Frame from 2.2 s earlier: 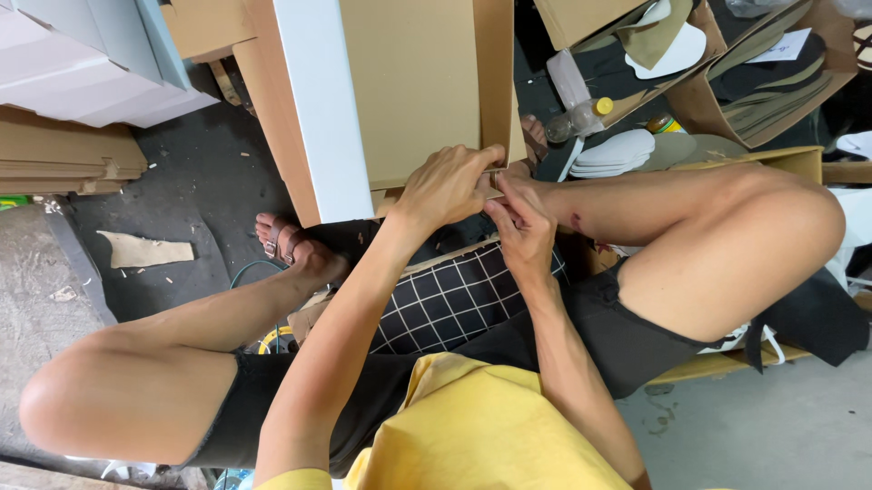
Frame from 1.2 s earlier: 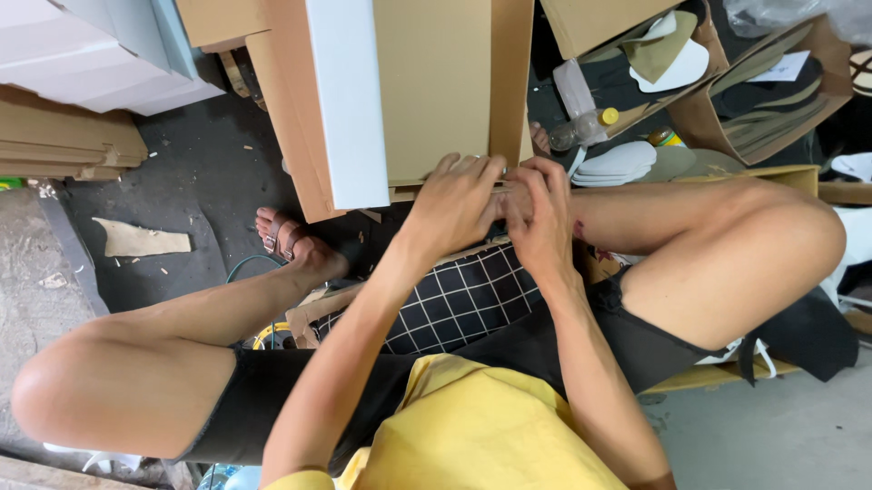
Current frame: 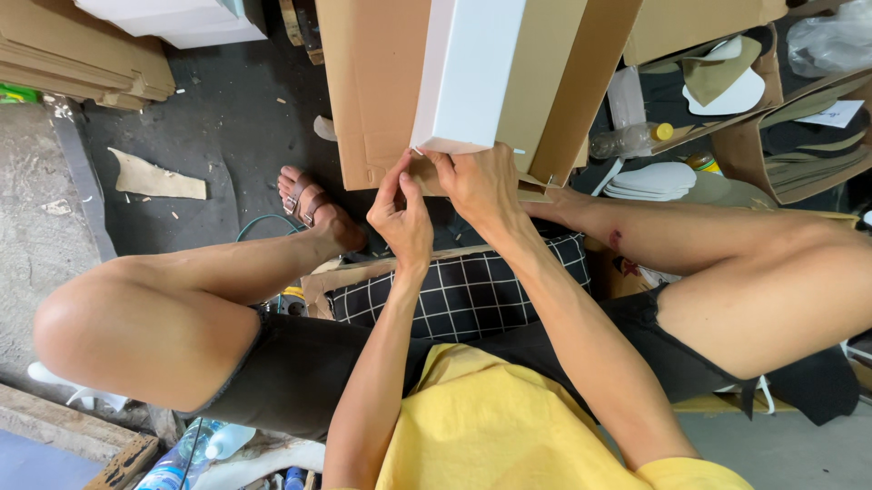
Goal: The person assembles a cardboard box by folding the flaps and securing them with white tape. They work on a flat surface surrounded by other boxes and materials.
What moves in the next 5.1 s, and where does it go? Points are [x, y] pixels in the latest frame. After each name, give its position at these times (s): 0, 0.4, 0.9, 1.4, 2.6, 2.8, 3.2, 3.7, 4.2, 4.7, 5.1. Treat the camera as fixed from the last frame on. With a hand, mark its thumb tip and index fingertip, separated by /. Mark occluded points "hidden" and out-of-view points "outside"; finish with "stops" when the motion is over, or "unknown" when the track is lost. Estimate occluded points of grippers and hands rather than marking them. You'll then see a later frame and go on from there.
brown and white cardboard box: [515, 76] [518, 80] [527, 77] [525, 74] [531, 72] [531, 71] [532, 69] [525, 85] [508, 72] [502, 73] [500, 75]
left hand: [403, 173]/[407, 154] [399, 178]/[406, 163] [419, 183]/[398, 161] [404, 164]/[403, 152] [429, 169]/[418, 137] [415, 158]/[420, 137] [424, 150]/[408, 127] [572, 189]/[573, 151] [570, 168]/[566, 158] [565, 174]/[552, 173] [568, 172]/[553, 171]
right hand: [419, 141]/[447, 164] [423, 144]/[448, 168] [426, 132]/[451, 163] [423, 134]/[455, 162] [438, 131]/[458, 156] [437, 130]/[457, 158] [453, 144]/[449, 135] [585, 156]/[588, 144] [567, 180]/[572, 156] [556, 196]/[562, 179] [556, 196]/[566, 179]

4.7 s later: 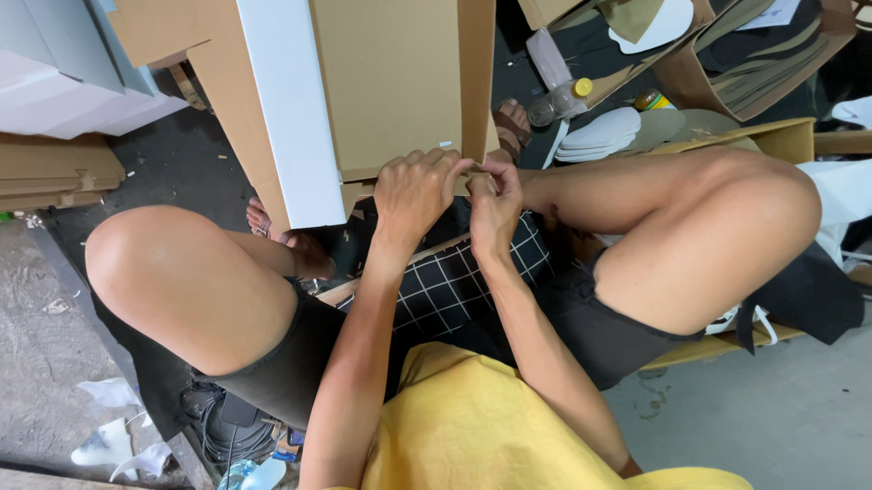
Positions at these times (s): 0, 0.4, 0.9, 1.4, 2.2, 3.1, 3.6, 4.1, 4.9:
brown and white cardboard box: [379, 84] [375, 88] [381, 94] [398, 91] [375, 95] [368, 91] [376, 94] [378, 93] [406, 97]
left hand: [465, 166]/[456, 167] [467, 163]/[455, 165] [467, 161]/[453, 162] [470, 174]/[470, 171] [470, 162]/[476, 162] [465, 160]/[483, 138] [476, 170]/[487, 143] [442, 193]/[450, 177] [361, 198]/[345, 180]
right hand: [477, 185]/[480, 166] [474, 186]/[480, 167] [477, 189]/[479, 168] [480, 176]/[481, 167] [478, 169]/[483, 158] [483, 172]/[490, 151] [484, 163]/[503, 146] [487, 168]/[500, 135] [350, 158]/[388, 168]

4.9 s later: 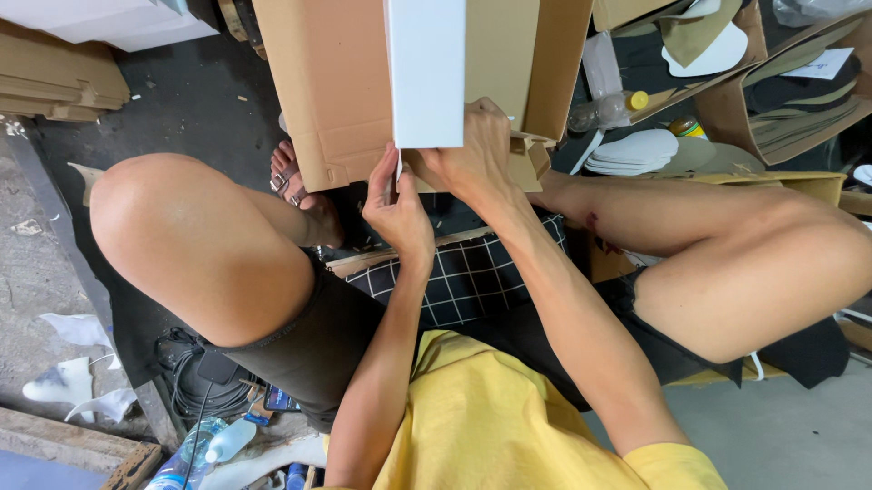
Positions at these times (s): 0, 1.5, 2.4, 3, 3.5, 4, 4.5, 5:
brown and white cardboard box: [484, 73] [492, 62] [484, 47] outside outside outside outside outside
left hand: [409, 171]/[397, 149] [418, 150]/[411, 137] [468, 159]/[411, 120] [409, 132]/[398, 100] [401, 147]/[428, 69] [401, 149]/[428, 55] [403, 150]/[431, 61] [399, 154]/[436, 81]
right hand: [411, 127]/[448, 145] [551, 144]/[557, 119] [554, 111]/[553, 90] [547, 95]/[557, 52] [544, 109]/[554, 60] [537, 110]/[550, 66] [532, 105]/[544, 74] [535, 105]/[567, 34]

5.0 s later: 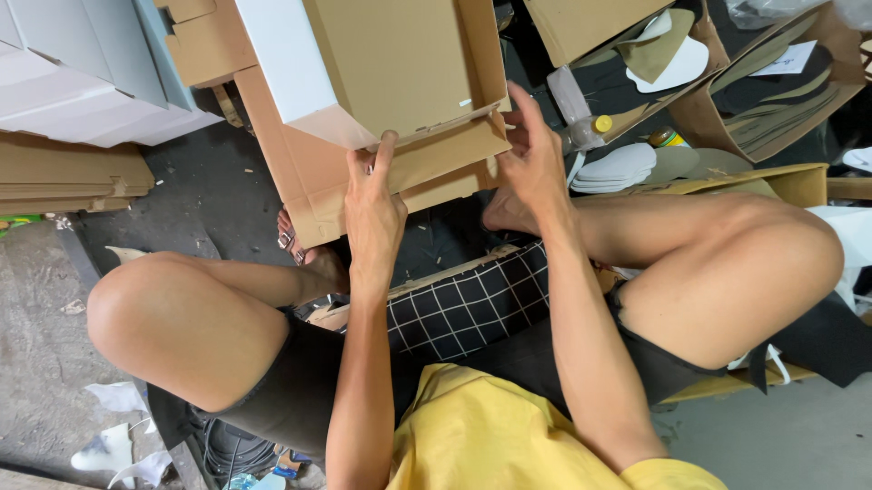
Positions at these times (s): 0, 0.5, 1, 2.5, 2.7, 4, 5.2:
brown and white cardboard box: [384, 68] [390, 68] [412, 57] [382, 48] [378, 58] [386, 54] [374, 64]
left hand: [374, 205]/[395, 140] [373, 203]/[394, 135] [375, 188]/[371, 153] [466, 139]/[471, 109] [463, 140]/[468, 110] [425, 142]/[411, 128] [337, 153]/[340, 146]
right hand: [490, 146]/[504, 83] [521, 125]/[504, 74] [528, 122]/[511, 88] [488, 118]/[502, 119] [479, 123]/[491, 129] [445, 132]/[454, 139] [454, 138]/[461, 144]

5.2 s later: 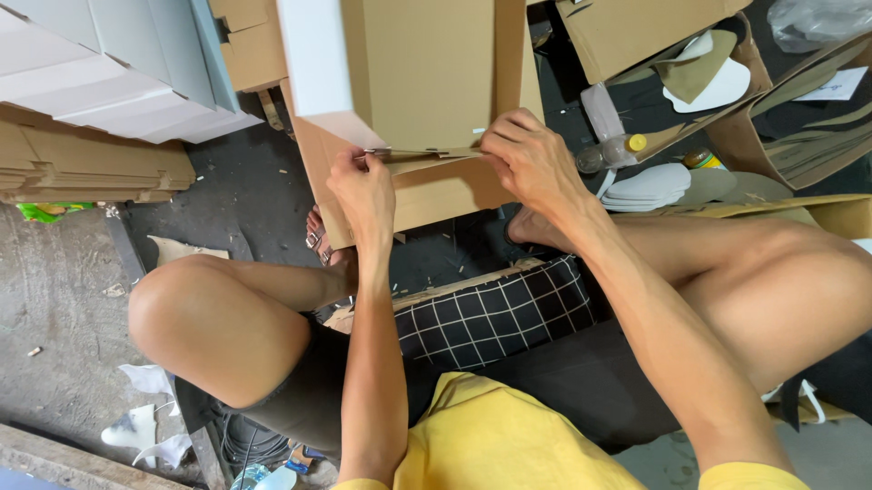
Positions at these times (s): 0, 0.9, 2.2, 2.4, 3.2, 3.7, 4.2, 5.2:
brown and white cardboard box: [411, 76] [428, 80] [434, 63] [436, 71] [452, 80] [449, 78] [437, 70] [456, 93]
left hand: [370, 158]/[373, 152] [373, 144]/[365, 127] [412, 179]/[388, 141] [404, 169]/[382, 141] [390, 167]/[380, 150] [383, 160]/[383, 147] [379, 169]/[378, 162] [360, 182]/[343, 157]
right hand: [484, 150]/[490, 156] [482, 155]/[495, 163] [492, 156]/[489, 144] [474, 154]/[469, 133] [465, 152]/[453, 141] [466, 147]/[455, 147] [457, 163]/[443, 165] [347, 155]/[349, 145]

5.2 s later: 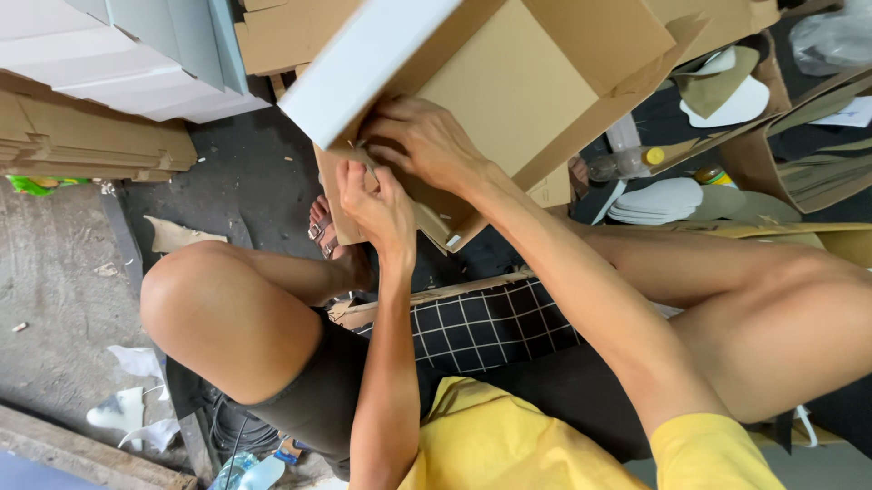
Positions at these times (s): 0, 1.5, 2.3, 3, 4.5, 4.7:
brown and white cardboard box: [484, 93] [503, 112] [524, 122] [522, 116] [489, 113] [482, 113]
left hand: [375, 178]/[360, 151] [424, 209]/[431, 219] [420, 205]/[430, 213] [406, 192]/[414, 204] [449, 236]/[448, 234] [443, 234]/[443, 233]
right hand: [367, 150]/[370, 139] [439, 227]/[439, 223] [482, 200]/[485, 212] [489, 221]/[465, 215] [502, 206]/[486, 207] [489, 206]/[481, 203]

